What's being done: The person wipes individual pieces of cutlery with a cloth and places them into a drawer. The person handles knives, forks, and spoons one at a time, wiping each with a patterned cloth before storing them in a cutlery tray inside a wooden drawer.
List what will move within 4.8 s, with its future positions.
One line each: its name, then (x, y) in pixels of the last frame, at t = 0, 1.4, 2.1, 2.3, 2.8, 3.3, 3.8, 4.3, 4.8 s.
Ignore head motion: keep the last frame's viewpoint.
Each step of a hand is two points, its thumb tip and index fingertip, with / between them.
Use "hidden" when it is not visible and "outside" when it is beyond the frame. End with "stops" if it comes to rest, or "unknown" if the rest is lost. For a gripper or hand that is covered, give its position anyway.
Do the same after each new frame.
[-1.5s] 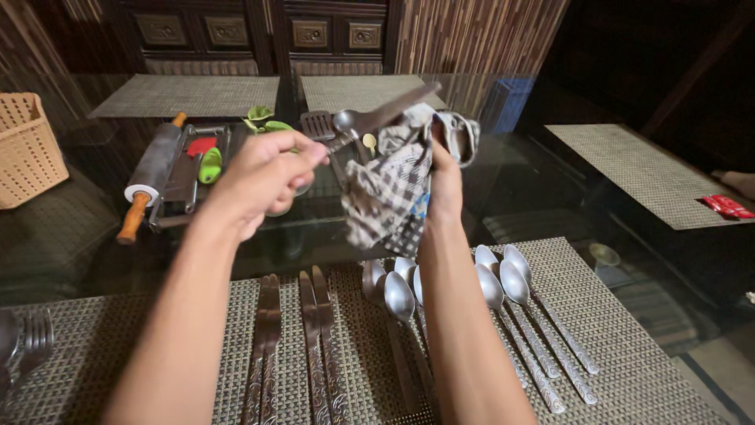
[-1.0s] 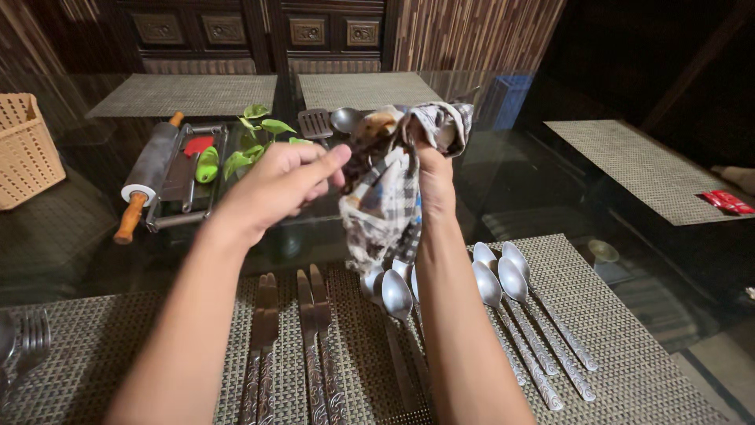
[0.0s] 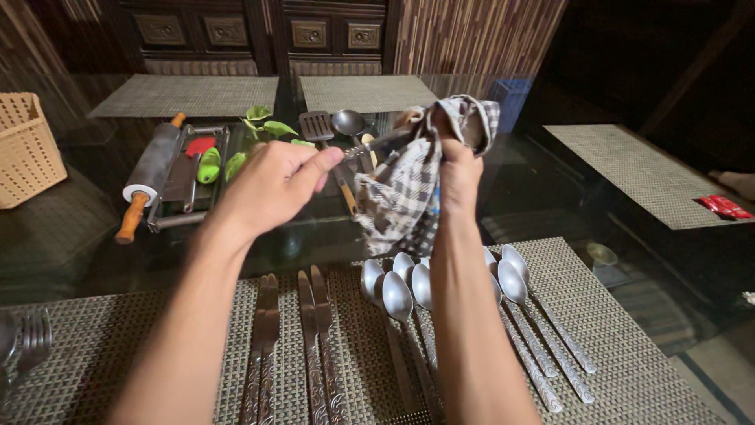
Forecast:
table knife with ornate handle: (375, 144) (369, 136) (362, 148) (293, 110) (329, 145) (320, 149) (299, 133) (258, 76) outside
checkered patterned cloth: (410, 177) (372, 187) (461, 175) (441, 177) (347, 215) (340, 234) (309, 243) stops
left hand: (336, 156)/(314, 188) (337, 146)/(323, 174) (315, 162)/(295, 198) (252, 127)/(251, 171) (291, 159)/(289, 184) (283, 171)/(275, 155) (257, 149)/(254, 130) (198, 84)/(183, 59) outside
right hand: (442, 126)/(442, 116) (395, 153)/(389, 145) (490, 143)/(475, 142) (469, 140)/(464, 146) (344, 171)/(356, 127) (370, 161)/(353, 117) (366, 121)/(353, 113) (335, 69)/(345, 49) outside

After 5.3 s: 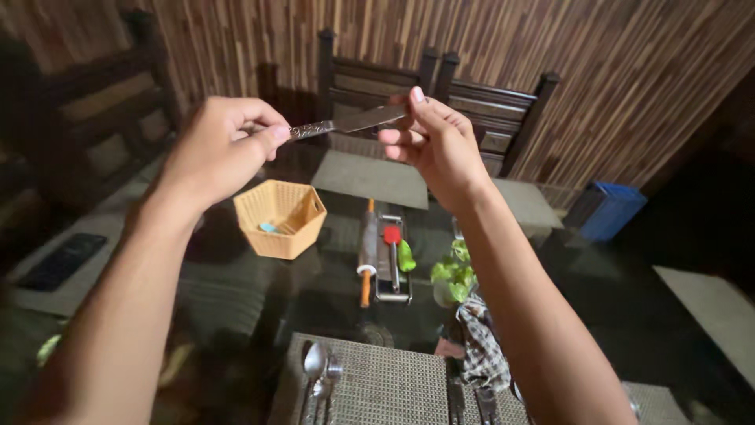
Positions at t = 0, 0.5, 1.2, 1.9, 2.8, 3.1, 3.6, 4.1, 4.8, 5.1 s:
table knife with ornate handle: (335, 125) (240, 79) (193, 80) hidden hidden hidden hidden hidden hidden hidden
left hand: (275, 135)/(280, 140) (174, 96)/(177, 93) (109, 120)/(101, 88) unknown
right hand: (421, 91)/(395, 105) (345, 47)/(326, 58) (330, 50)/(334, 35) unknown

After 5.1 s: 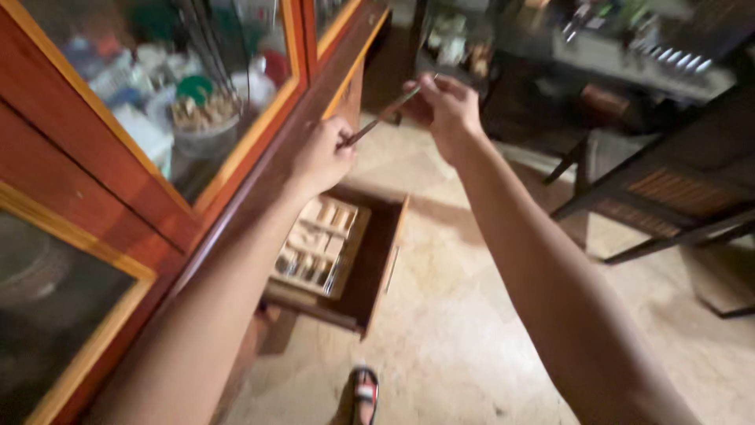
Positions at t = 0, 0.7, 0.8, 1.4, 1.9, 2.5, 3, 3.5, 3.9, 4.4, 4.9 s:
table knife with ornate handle: (375, 123) (357, 225) (355, 231) (341, 249) (340, 255) (340, 255) (338, 256) (336, 254) (338, 253) (338, 253) hidden
left hand: (350, 147)/(349, 144) (347, 242)/(344, 239) (343, 251)/(340, 248) (336, 269)/(335, 269) (335, 271)/(335, 268) (335, 271)/(335, 269) (328, 271)/(328, 267) (326, 260)/(330, 267) (325, 265)/(327, 259) (365, 231)/(362, 227) (436, 195)/(431, 193)
right hand: (426, 75)/(417, 79) (372, 209)/(373, 204) (368, 218)/(369, 214) (344, 252)/(345, 246) (344, 255)/(341, 251) (345, 256)/(342, 252) (345, 258)/(341, 252) (343, 256)/(339, 249) (347, 254)/(343, 247) (389, 215)/(387, 213) (460, 186)/(457, 181)

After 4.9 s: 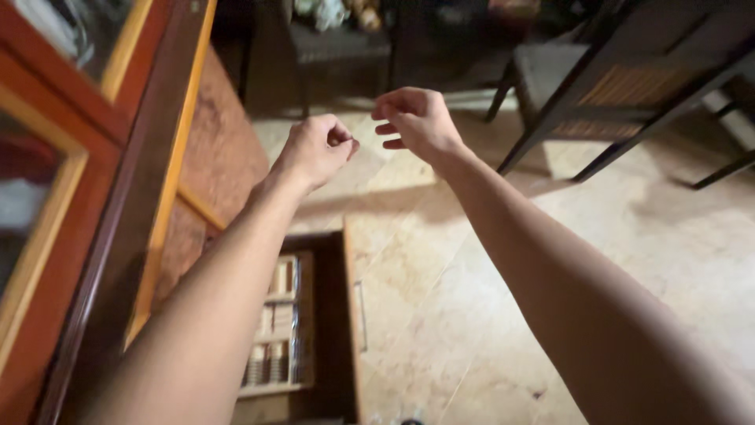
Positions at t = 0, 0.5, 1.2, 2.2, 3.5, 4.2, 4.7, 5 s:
left hand: (355, 144)/(345, 144) outside outside outside outside outside outside outside
right hand: (386, 107)/(378, 103) outside outside outside outside outside outside outside

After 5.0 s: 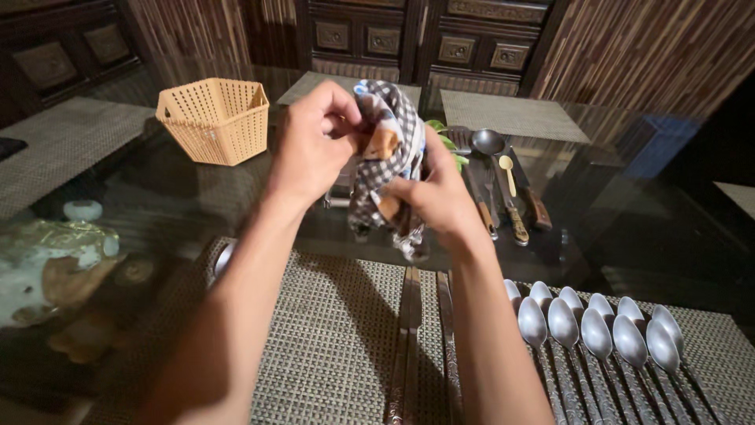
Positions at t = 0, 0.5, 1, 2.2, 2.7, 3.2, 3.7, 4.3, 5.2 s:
checkered patterned cloth: (387, 159) (441, 159) (480, 172) (436, 146) (448, 130) (472, 138) (455, 139) (464, 138) (484, 135)
silver fork with ornate handle: (352, 159) (396, 144) (429, 167) (406, 143) (409, 126) (408, 110) (416, 105) (413, 124) (409, 122)
left hand: (363, 132)/(359, 116) (400, 149)/(409, 127) (424, 171)/(421, 165) (398, 152)/(399, 145) (393, 134)/(399, 131) (404, 128)/(410, 111) (395, 139)/(404, 122) (389, 150)/(406, 136) (394, 142)/(411, 130)
right hand: (387, 184)/(394, 132) (431, 169)/(432, 136) (490, 151)/(494, 134) (443, 174)/(449, 133) (454, 169)/(460, 125) (466, 149)/(477, 116) (446, 143)/(461, 102) (462, 156)/(472, 112) (491, 152)/(501, 91)

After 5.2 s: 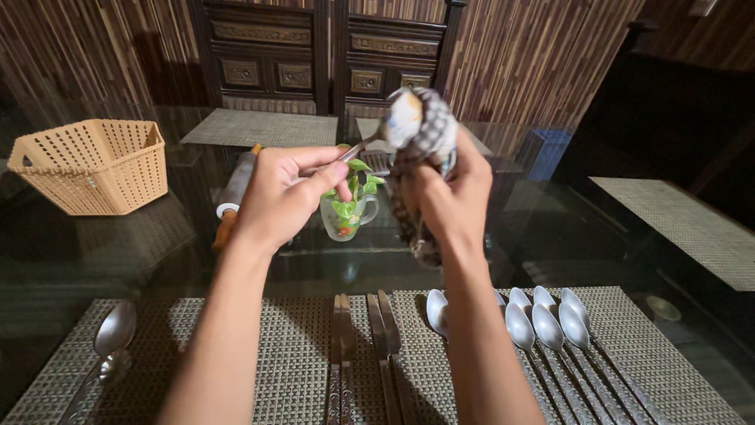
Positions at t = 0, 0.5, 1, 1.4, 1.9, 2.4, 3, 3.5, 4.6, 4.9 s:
checkered patterned cloth: (419, 153) (413, 154) (360, 165) (402, 161) (379, 182) (386, 189) (363, 205) (362, 217) (404, 183) (407, 192)
silver fork with ornate handle: (356, 149) (352, 147) (356, 136) (378, 137) (373, 119) (379, 143) (336, 167) (312, 176) (339, 157) (345, 160)
left hand: (341, 168)/(355, 156) (336, 168)/(348, 151) (308, 127)/(339, 156) (344, 135)/(382, 144) (349, 178)/(358, 143) (356, 199)/(362, 171) (333, 136)/(328, 151) (296, 138)/(293, 150) (305, 144)/(301, 150) (318, 148)/(308, 150)
right hand: (428, 167)/(427, 115) (422, 167)/(425, 133) (375, 187)/(373, 150) (402, 164)/(406, 132) (381, 172)/(375, 171) (380, 166)/(373, 167) (338, 209)/(339, 189) (349, 223)/(347, 204) (407, 161)/(406, 159) (422, 157)/(415, 167)

